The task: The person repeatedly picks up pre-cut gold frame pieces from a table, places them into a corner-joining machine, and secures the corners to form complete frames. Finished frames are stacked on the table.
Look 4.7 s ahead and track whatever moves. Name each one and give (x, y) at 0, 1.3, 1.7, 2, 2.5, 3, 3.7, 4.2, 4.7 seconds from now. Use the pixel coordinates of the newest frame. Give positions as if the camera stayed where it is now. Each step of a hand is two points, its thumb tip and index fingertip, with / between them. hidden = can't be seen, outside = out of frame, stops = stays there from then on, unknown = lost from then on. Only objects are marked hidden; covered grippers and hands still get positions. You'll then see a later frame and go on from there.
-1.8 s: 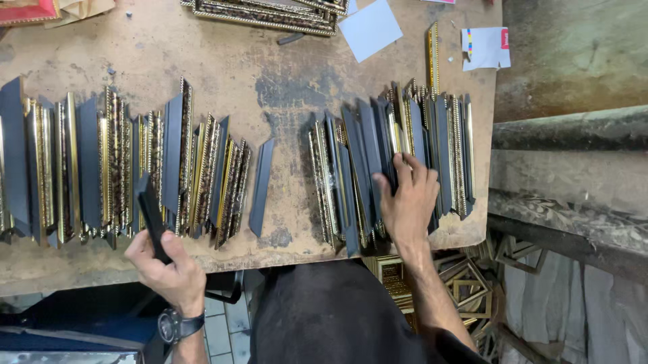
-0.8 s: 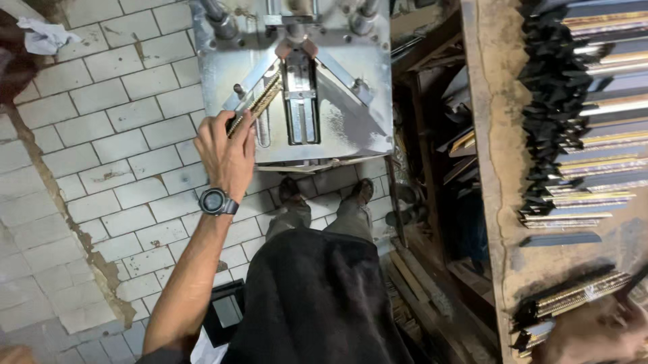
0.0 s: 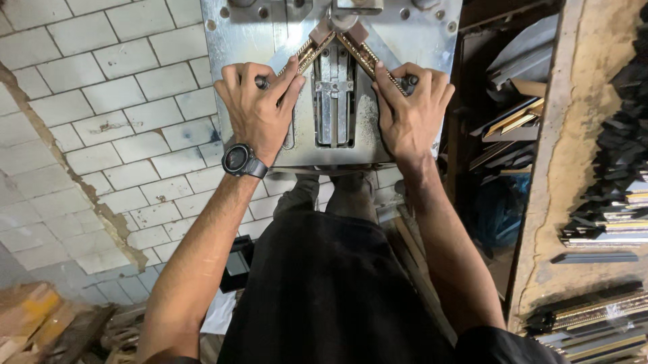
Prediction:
gold frame strip: (299, 61) (303, 86) (324, 172) (324, 172) (324, 172) (324, 172) (277, 161) (297, 176) (297, 176)
gold frame strip: (367, 59) (371, 90) (411, 169) (483, 190) (483, 190) (483, 190) (350, 130) (372, 166) (372, 166)
gold frame strip: hidden hidden hidden hidden (636, 168) outside (275, 140) (299, 99) (307, 84)
gold frame strip: hidden hidden hidden hidden (642, 336) outside (359, 121) (380, 112) (375, 84)
left hand: (300, 82)/(294, 64) (304, 98)/(298, 90) (296, 175)/(295, 162) (502, 238)/(499, 222) (615, 189)/(616, 179) outside (252, 172)/(248, 155) (295, 112)/(291, 94) (304, 107)/(301, 90)
right hand: (373, 87)/(376, 69) (368, 102)/(372, 86) (392, 169)/(396, 151) (621, 315)/(618, 308) (632, 352)/(621, 352) outside (383, 166)/(370, 135) (391, 136)/(396, 117) (388, 107)/(389, 89)

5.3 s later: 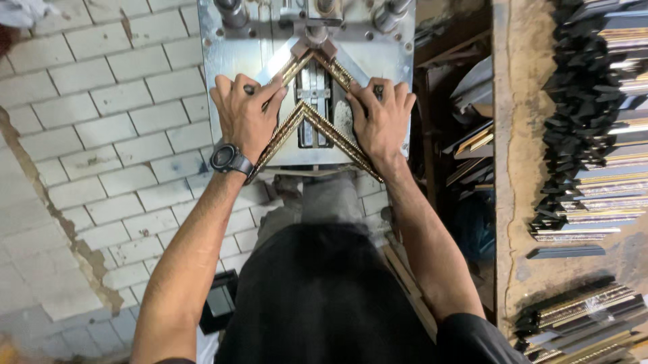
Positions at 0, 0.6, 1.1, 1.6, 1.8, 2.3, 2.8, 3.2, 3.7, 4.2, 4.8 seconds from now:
gold frame strip: (275, 142) (275, 142) (300, 152) (276, 171) (277, 169) (275, 175) (275, 180) (247, 183) (351, 81) (343, 74) (344, 79)
gold frame strip: (344, 142) (344, 142) (228, 120) (282, 72) (285, 72) (282, 72) (286, 78) (339, 127) (343, 170) (338, 170) (338, 168)
gold frame strip: (287, 76) (291, 62) (281, 90) (344, 66) (343, 65) (339, 70) (345, 74) (367, 172) (286, 188) (276, 178) (281, 176)
gold frame strip: (346, 79) (349, 66) (372, 160) (341, 169) (339, 166) (334, 167) (332, 175) (302, 222) (280, 84) (284, 77) (289, 78)
left hand: (285, 96)/(282, 83) (302, 89)/(295, 77) (274, 153)/(275, 140) (282, 89)/(277, 79) (281, 89)/(278, 74) (281, 96)/(279, 82) (277, 102)/(265, 81) (259, 84)/(242, 60) (277, 116)/(271, 105) (286, 84)/(281, 70) (288, 103)/(285, 91)
right hand: (350, 101)/(354, 90) (352, 87)/(358, 71) (329, 100)/(318, 81) (358, 96)/(361, 79) (355, 96)/(355, 77) (351, 102)/(348, 86) (350, 119)/(348, 90) (286, 128)/(281, 116) (361, 116)/(368, 105) (359, 97)/(358, 79) (356, 107)/(352, 90)

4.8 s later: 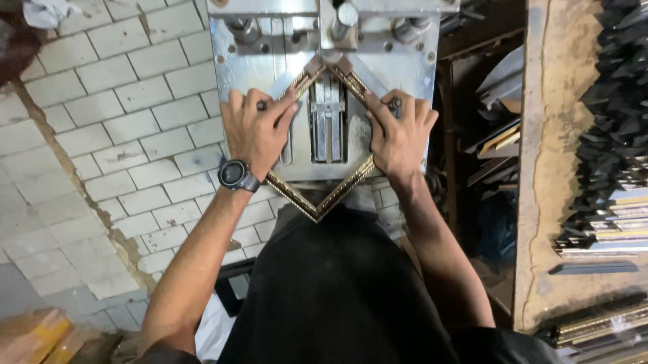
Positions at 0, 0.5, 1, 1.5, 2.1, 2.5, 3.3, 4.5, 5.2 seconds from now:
gold frame strip: (356, 86) (322, 120) (503, 224) outside outside outside hidden hidden hidden
gold frame strip: (349, 182) (303, 210) (407, 254) outside outside outside hidden hidden hidden
gold frame strip: (289, 194) (235, 218) (411, 202) outside outside outside hidden hidden hidden
gold frame strip: (297, 88) (249, 138) (489, 171) outside outside outside hidden hidden hidden
left hand: (295, 117)/(292, 105) (236, 178)/(193, 185) (419, 234)/(415, 217) outside outside outside outside outside outside
right hand: (368, 120)/(365, 103) (332, 166)/(328, 138) (442, 270)/(442, 255) outside outside outside outside outside outside

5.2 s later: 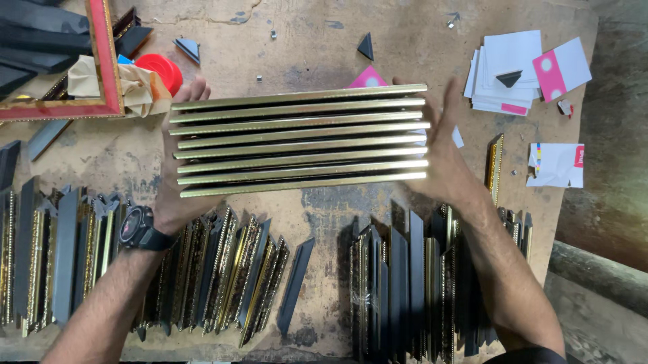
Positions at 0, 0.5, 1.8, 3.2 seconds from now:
stack of gold frames: (301, 140) (296, 114) (347, 66) (367, 45)
left hand: (255, 168)/(190, 99) (246, 176)/(247, 154) (276, 60)/(276, 76) (317, 68)/(319, 70)
right hand: (375, 154)/(384, 120) (370, 167)/(363, 156) (435, 70)/(412, 89) (382, 106)/(385, 21)

